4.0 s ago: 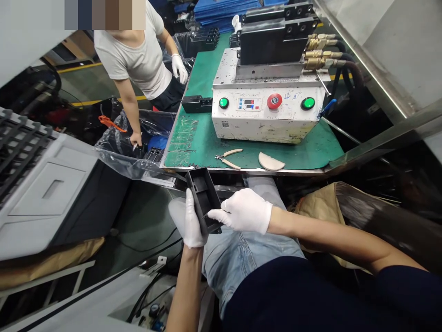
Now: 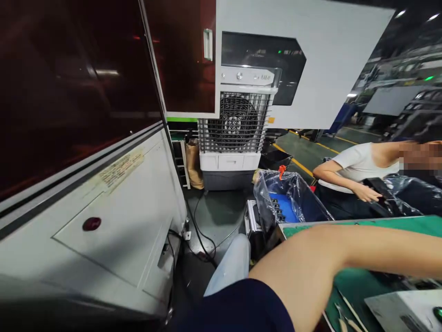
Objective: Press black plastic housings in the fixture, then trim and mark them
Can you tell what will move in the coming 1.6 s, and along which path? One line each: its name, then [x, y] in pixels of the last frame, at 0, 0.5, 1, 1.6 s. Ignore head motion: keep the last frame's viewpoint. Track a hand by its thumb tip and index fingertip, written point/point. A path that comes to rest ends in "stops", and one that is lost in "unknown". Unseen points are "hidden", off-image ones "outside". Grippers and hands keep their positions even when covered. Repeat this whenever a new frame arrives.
black plastic housing: hidden [311, 217] [257, 245] [261, 292]
black plastic housing: hidden hidden [313, 260] [323, 267]

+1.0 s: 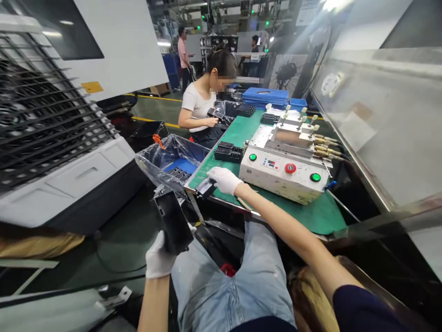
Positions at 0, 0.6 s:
black plastic housing: [173, 221] [196, 245]
left hand: [159, 227]/[176, 213] [181, 239]/[204, 222]
right hand: [217, 186]/[212, 180] [241, 195]/[241, 189]

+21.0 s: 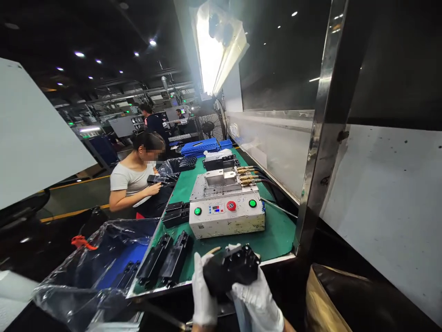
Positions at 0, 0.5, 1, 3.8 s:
black plastic housing: [231, 268] [212, 167] [221, 170] [214, 178]
left hand: [196, 252]/[216, 253] [192, 154]/[199, 166] [205, 159]/[209, 165] [205, 175]/[205, 176]

